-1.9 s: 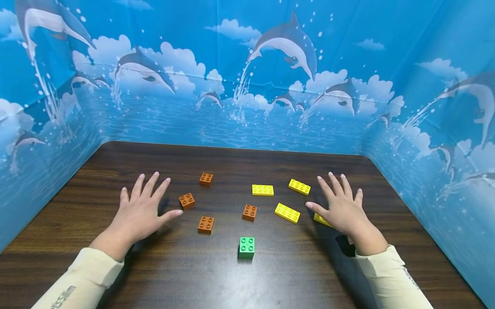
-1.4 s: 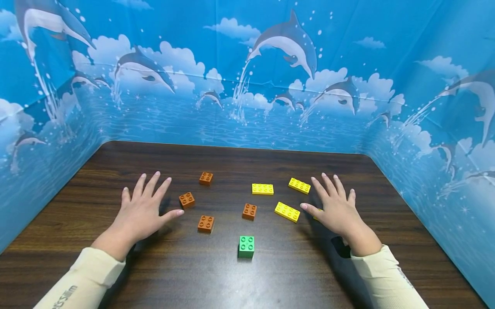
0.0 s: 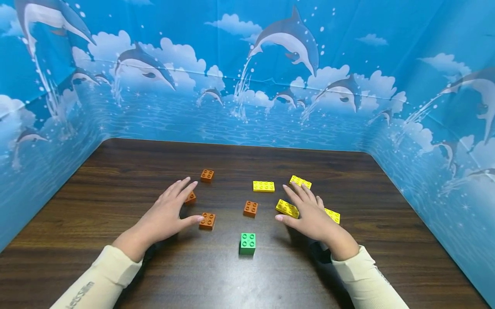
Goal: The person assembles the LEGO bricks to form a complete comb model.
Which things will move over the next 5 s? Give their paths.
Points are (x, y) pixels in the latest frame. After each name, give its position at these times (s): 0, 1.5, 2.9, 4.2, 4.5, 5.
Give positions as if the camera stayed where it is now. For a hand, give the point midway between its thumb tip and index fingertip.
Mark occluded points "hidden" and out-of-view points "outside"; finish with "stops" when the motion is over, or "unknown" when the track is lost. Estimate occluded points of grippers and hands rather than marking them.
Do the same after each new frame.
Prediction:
brown 2x2 brick: (207, 221) (207, 221) (208, 221) (228, 222) (233, 225) (241, 233)
left hand: (194, 200) (208, 216) (202, 223) (223, 224) (227, 230) (234, 236)

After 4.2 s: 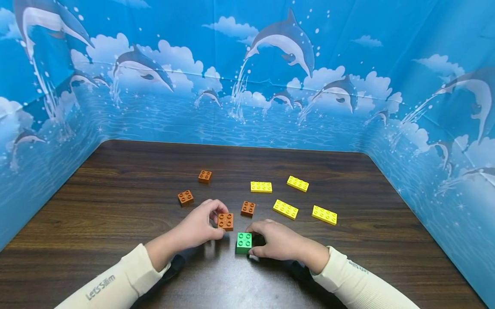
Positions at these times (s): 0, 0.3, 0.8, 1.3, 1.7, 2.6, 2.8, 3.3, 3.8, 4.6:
brown 2x2 brick: (225, 221) (230, 225) (237, 232) (242, 236) stops
left hand: (220, 224) (224, 229) (230, 236) (234, 239) stops

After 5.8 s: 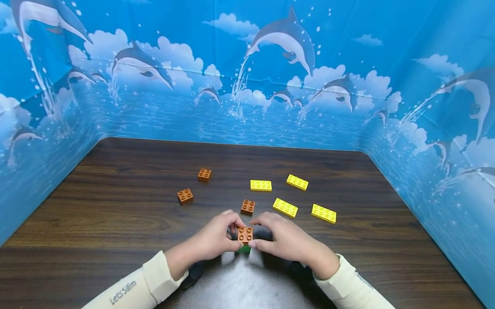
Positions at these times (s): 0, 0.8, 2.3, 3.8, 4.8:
yellow 2x4 plate: (285, 208) (285, 208) (284, 207) (266, 214) (254, 229)
right hand: (244, 234) (268, 205) (277, 208) (260, 217) (247, 232)

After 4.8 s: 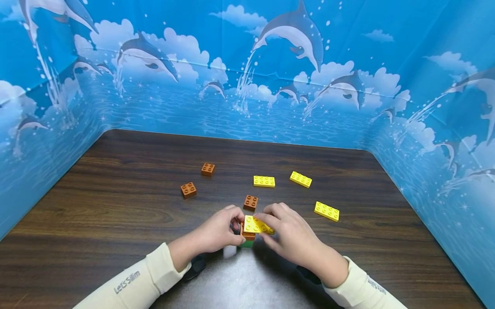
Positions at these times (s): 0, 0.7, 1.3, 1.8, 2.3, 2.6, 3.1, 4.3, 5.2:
left hand: (238, 234) (239, 234) (240, 234) (242, 233) (241, 232) (241, 232) (241, 233) (225, 215) (180, 174)

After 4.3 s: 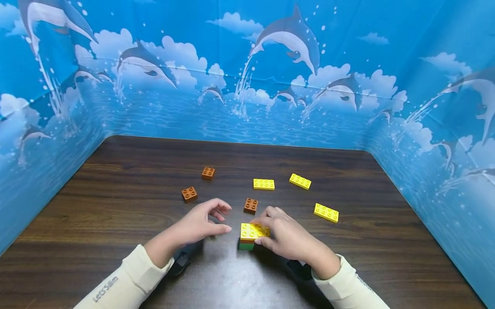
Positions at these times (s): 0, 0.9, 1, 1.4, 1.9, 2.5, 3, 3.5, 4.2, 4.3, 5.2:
brown 2x2 brick: (189, 194) (189, 194) (189, 194) (189, 194) (189, 194) (190, 194) (190, 194) (190, 192) (203, 190) (206, 191) (230, 206)
left hand: (225, 219) (180, 179) (178, 178) (178, 182) (183, 189) (185, 194) (184, 197) (184, 192) (197, 192) (200, 193) (224, 208)

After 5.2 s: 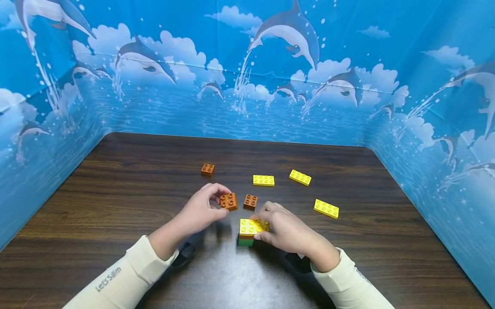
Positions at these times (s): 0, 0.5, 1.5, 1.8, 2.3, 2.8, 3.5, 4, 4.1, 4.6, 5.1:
brown 2x2 brick: (228, 202) (239, 213) (245, 224) stops
left hand: (223, 204) (234, 215) (239, 226) (241, 226) (243, 227) (243, 227) (242, 226) stops

